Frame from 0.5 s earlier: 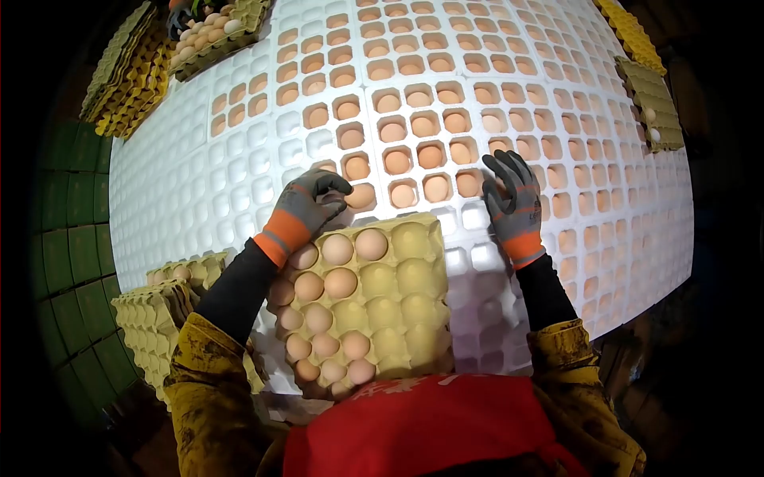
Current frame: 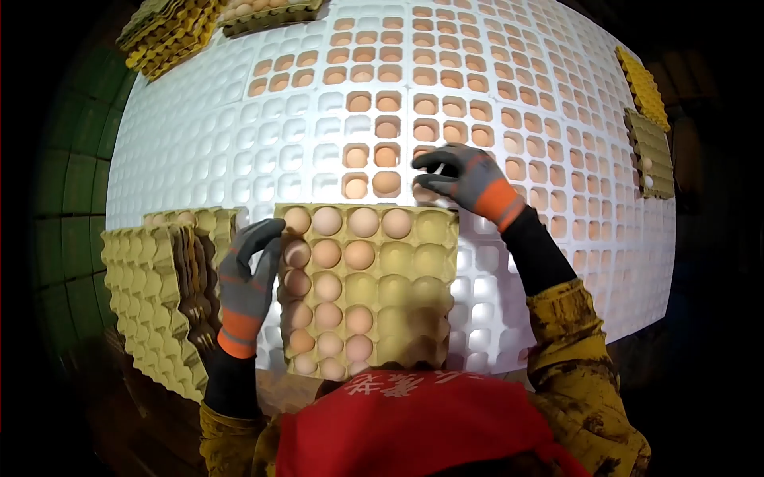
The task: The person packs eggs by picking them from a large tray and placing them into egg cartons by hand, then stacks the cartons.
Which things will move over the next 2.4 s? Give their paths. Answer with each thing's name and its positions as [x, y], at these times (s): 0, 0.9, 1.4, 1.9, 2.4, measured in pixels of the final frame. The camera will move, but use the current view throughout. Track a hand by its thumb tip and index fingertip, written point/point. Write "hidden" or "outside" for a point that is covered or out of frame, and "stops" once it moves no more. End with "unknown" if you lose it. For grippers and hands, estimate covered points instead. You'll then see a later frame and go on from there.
brown egg: [398, 223] [429, 219] [385, 198] [370, 173] [362, 155]
brown egg: [359, 254] [267, 282] [251, 280] [246, 234] [245, 192]
brown egg: [297, 221] [297, 221] [270, 238] [254, 198] [241, 163]
brown egg: [326, 253] [326, 253] [405, 240] [388, 195] [374, 157]
brown egg: [327, 221] [327, 221] [327, 221] [327, 221] [280, 171]
pale brown egg: [364, 222] [364, 222] [364, 222] [364, 222] [347, 174]
left hand: [271, 245]/[277, 225] [267, 273]/[271, 249] [246, 265]/[258, 223] [307, 230]/[276, 222] [270, 186]/[258, 163]
right hand: [422, 182]/[418, 166] [429, 228]/[417, 203] [380, 218]/[365, 187] [346, 178]/[342, 170] [335, 172]/[335, 150]

